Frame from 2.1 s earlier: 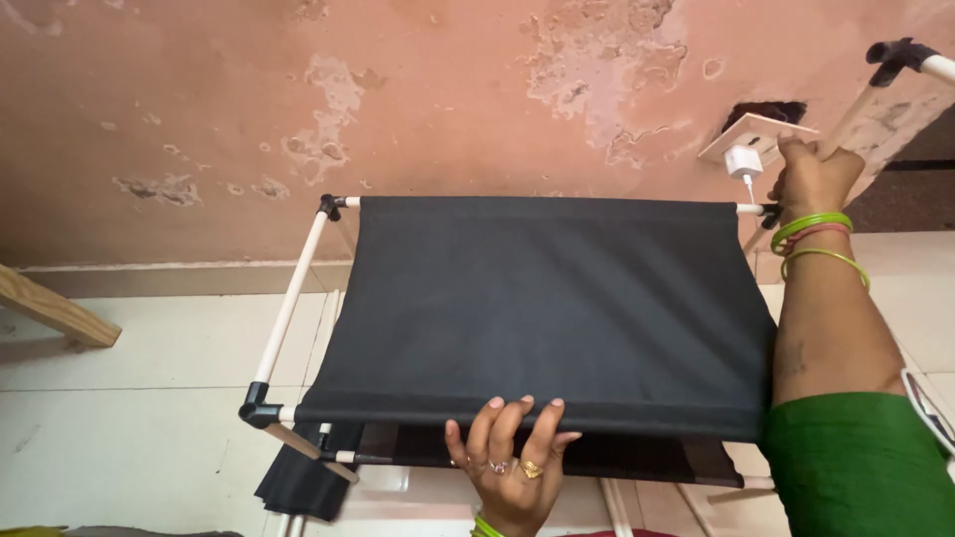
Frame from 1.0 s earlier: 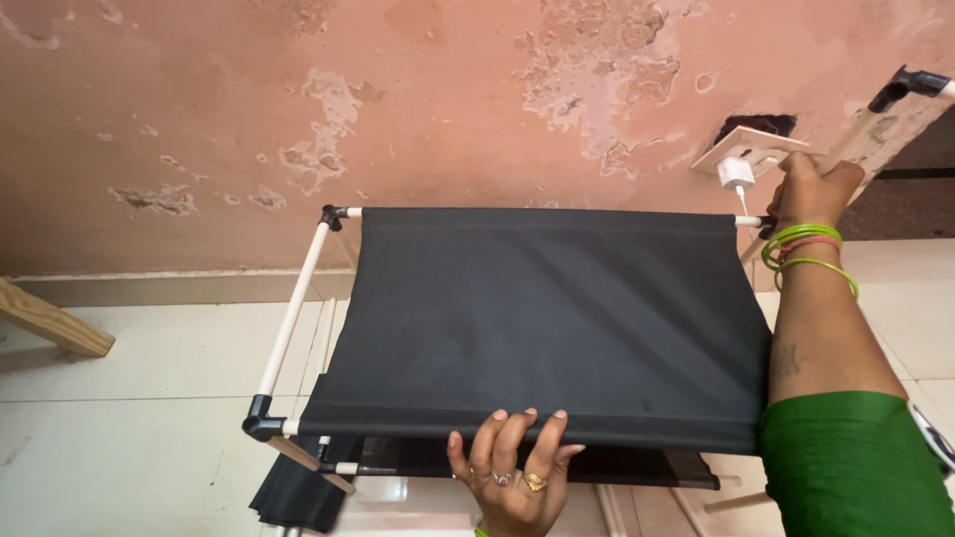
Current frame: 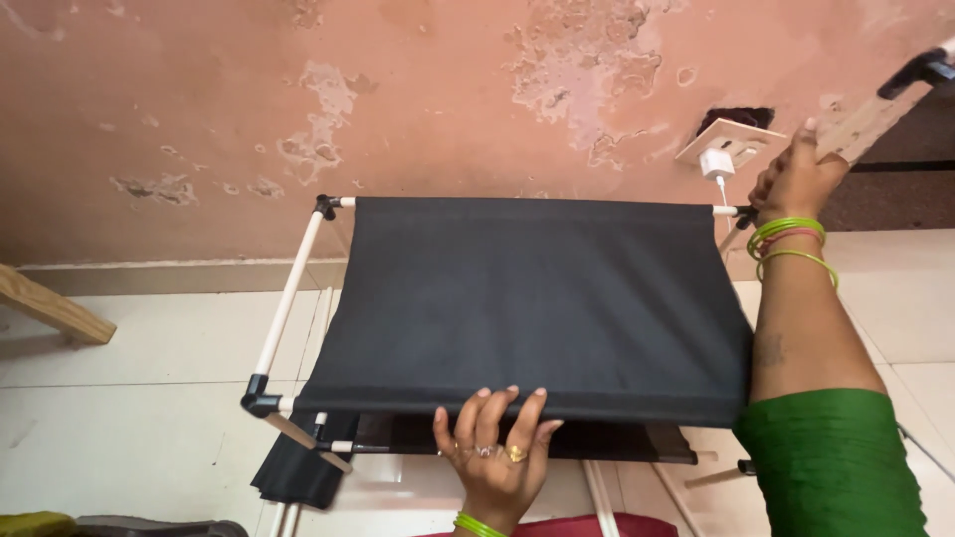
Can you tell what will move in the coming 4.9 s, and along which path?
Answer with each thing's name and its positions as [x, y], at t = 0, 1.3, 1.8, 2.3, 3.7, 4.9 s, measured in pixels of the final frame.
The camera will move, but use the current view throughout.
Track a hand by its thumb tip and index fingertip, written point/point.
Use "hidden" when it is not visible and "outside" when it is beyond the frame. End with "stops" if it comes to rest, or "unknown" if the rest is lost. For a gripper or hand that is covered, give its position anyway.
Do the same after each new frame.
long white pipe: [949, 49] [242, 506] hidden hidden [416, 533] outside
black plastic corner connector: hidden [158, 329] hidden hidden [429, 349] [608, 493]
black plastic corner connector: [921, 72] hidden hidden hidden outside outside
short white pipe: [845, 131] outside outside outside hidden hidden
short white pipe: hidden [820, 354] [820, 354] [820, 354] [557, 515] hidden
left hand: [555, 415]/[540, 393] outside outside/[365, 533] outside/[347, 533] outside outside
right hand: [801, 129]/[790, 151] [772, 490]/[769, 479] [753, 383]/[795, 365] [766, 401]/[760, 392] outside/[600, 532] [635, 522]/[605, 473]

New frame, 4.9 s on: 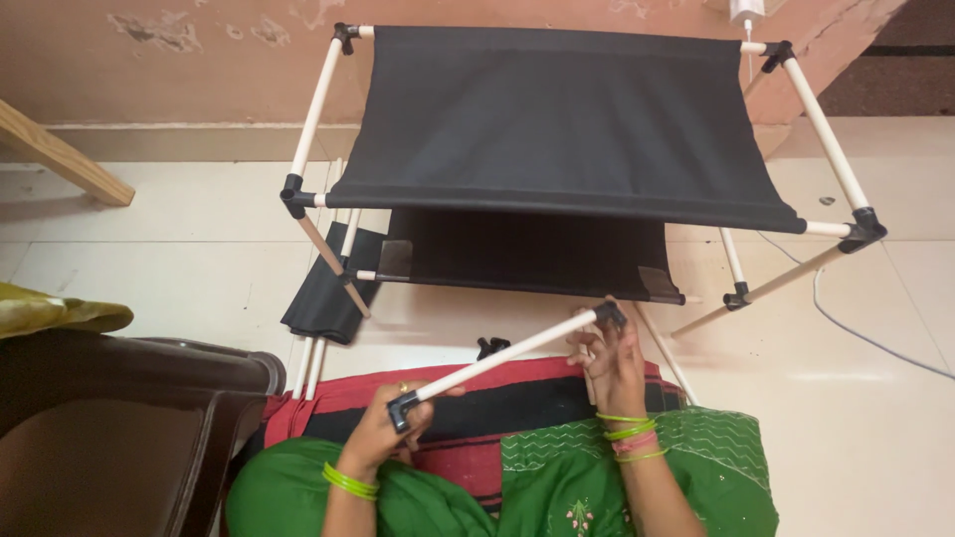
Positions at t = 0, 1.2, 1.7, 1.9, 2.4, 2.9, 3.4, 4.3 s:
long white pipe: [504, 355] [491, 331] [489, 330] [490, 330] [481, 339] [466, 341] stops
black plastic corner connector: [610, 315] [586, 342] [579, 341] [583, 339] [580, 346] [569, 347] [570, 353] [570, 343]
black plastic corner connector: [401, 409] [393, 328] [382, 329] [382, 331] [370, 338] [351, 342] stops
left hand: [430, 407]/[448, 395] [423, 324]/[407, 320] [412, 322]/[401, 323] [411, 323]/[402, 326] [397, 321]/[387, 332] [376, 323]/[375, 340] stops
right hand: [632, 338]/[608, 306] [599, 347]/[588, 334] [588, 352]/[582, 330] [587, 350]/[585, 324] [586, 357]/[577, 333] [568, 360]/[567, 329] [563, 366]/[560, 337] [570, 357]/[572, 323]

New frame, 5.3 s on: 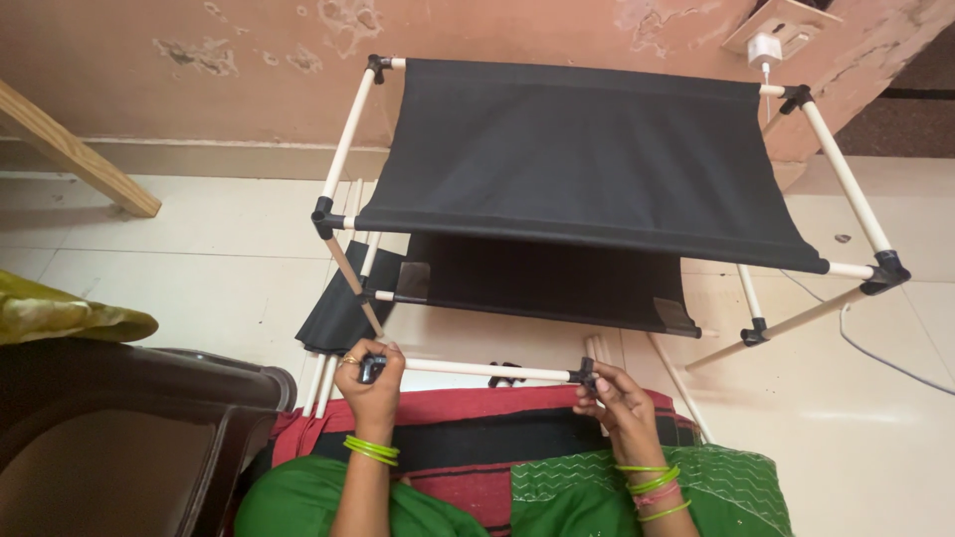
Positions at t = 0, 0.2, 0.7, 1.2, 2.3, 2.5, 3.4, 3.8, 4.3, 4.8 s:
right hand: [602, 384]/[589, 367] [601, 389]/[592, 367] [593, 398]/[598, 357] [585, 398]/[585, 367] [591, 379]/[575, 394] [594, 381]/[576, 378] [598, 384]/[579, 366] [586, 395]/[581, 361] [580, 406]/[603, 348] [574, 397]/[569, 373]

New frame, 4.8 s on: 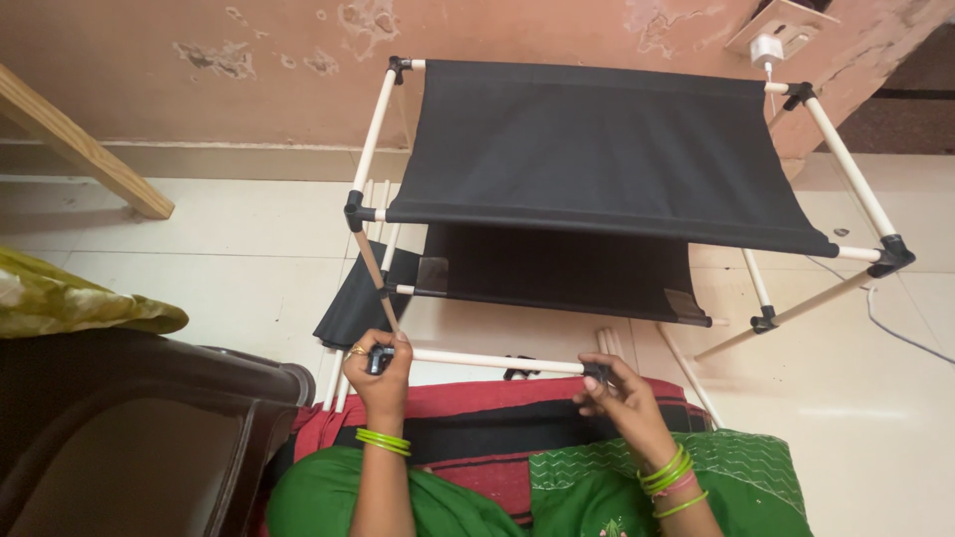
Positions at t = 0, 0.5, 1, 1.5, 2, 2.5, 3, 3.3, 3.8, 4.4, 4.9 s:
long white pipe: [492, 361] [493, 357] [495, 364] [495, 362] [499, 367] [454, 316] [459, 313] [465, 314] [499, 347] [533, 385] [522, 383]
black plastic corner connector: [595, 371] [605, 374] [608, 371] [611, 370] [610, 373] [623, 372] [547, 371] [517, 357] [524, 339] stops
black plastic corner connector: [379, 358] [375, 347] [378, 351] [373, 354] [383, 356] [353, 352] [360, 353] [360, 351] [394, 353] [439, 351] [431, 341]
left hand: [403, 333]/[400, 350] [399, 326]/[396, 346] [401, 331]/[397, 348] [398, 331]/[394, 348] [408, 334]/[403, 350] [370, 328]/[375, 340] [377, 327]/[379, 339] [378, 326]/[379, 343] [414, 331]/[410, 347] [461, 351]/[449, 342] [450, 341]/[444, 326]
right hand: [589, 382]/[582, 360] [585, 388]/[595, 353] [605, 379]/[594, 357] [607, 386]/[617, 332] [607, 382]/[617, 333] [621, 372]/[625, 348] [545, 386]/[545, 358] [526, 378]/[525, 350] [584, 385]/[588, 355] [584, 412]/[569, 402] [573, 423]/[569, 398]

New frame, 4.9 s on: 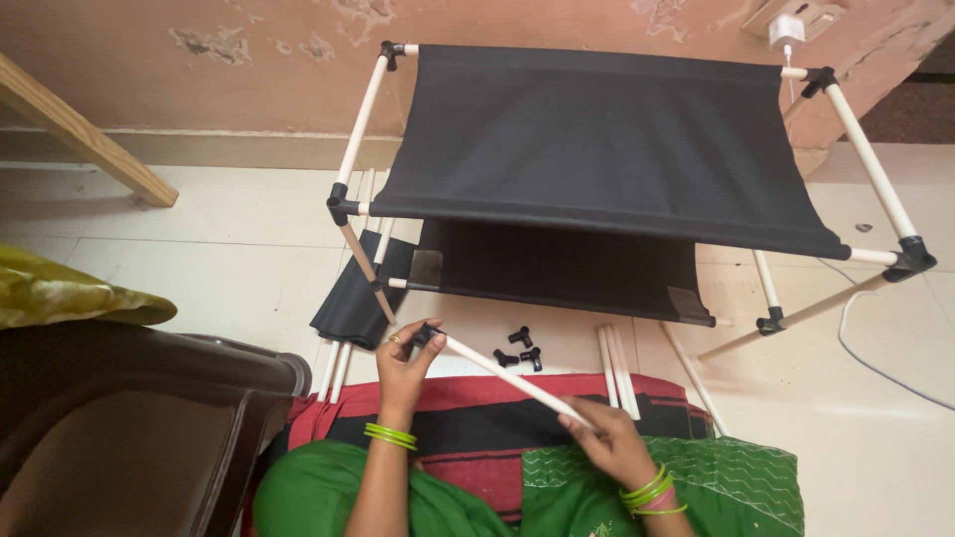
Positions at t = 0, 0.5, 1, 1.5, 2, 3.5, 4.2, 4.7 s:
long white pipe: [516, 382] [481, 412] [491, 397] [490, 417] [501, 412] [729, 394] [689, 366] [701, 381]
black plastic corner connector: [424, 337] [427, 346] [429, 340] [435, 339] [431, 343] [410, 330] [470, 339] [511, 367]
short white pipe: hidden hidden [375, 388] [401, 333] hidden hidden [454, 358] [468, 365]
left hand: [443, 338]/[437, 322] [441, 340]/[437, 319] [446, 335]/[438, 322] [448, 336]/[449, 322] [449, 338]/[445, 321] [414, 318]/[426, 324] [470, 350]/[466, 321] [490, 370]/[499, 345]
right hand: [569, 424]/[566, 398] [509, 464]/[492, 467] [524, 441]/[521, 412] [527, 464]/[489, 448] [510, 451]/[503, 416] [753, 423]/[756, 405] [705, 399]/[713, 387] [514, 389]/[517, 355]

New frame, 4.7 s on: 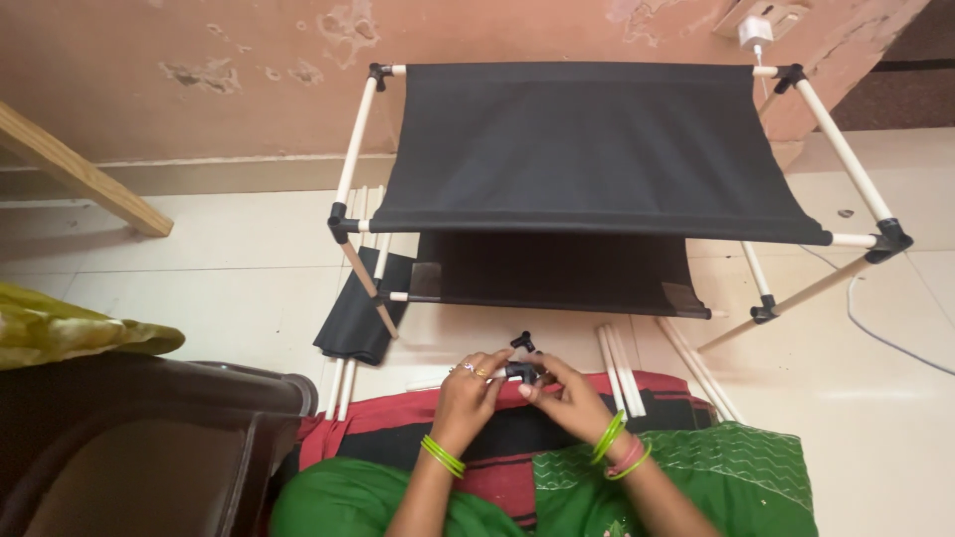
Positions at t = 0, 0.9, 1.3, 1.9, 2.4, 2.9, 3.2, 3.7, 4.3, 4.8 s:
black plastic corner connector: [522, 371] [552, 381] [550, 378] [560, 389] [564, 381] [614, 369] [548, 388] [528, 377] stops
short white pipe: [480, 371] [477, 389] [478, 400] [517, 405] [495, 412] [463, 393] [470, 387] [509, 377] [646, 359] [639, 360]
left hand: [502, 375]/[509, 350] [526, 390]/[527, 373] [532, 393]/[531, 373] [538, 392]/[542, 413] [545, 393]/[541, 387] [464, 353]/[478, 354] [469, 349]/[474, 345] [495, 356]/[499, 350] [494, 362]/[496, 355] [494, 364]/[496, 358]
right hand: [526, 393]/[526, 360] [561, 384]/[547, 384] [560, 374]/[549, 383] [564, 396]/[551, 387] [573, 380]/[557, 381] [605, 369]/[604, 360] [537, 399]/[546, 376] [531, 412]/[525, 404] [654, 384]/[664, 379] [647, 386]/[652, 378]

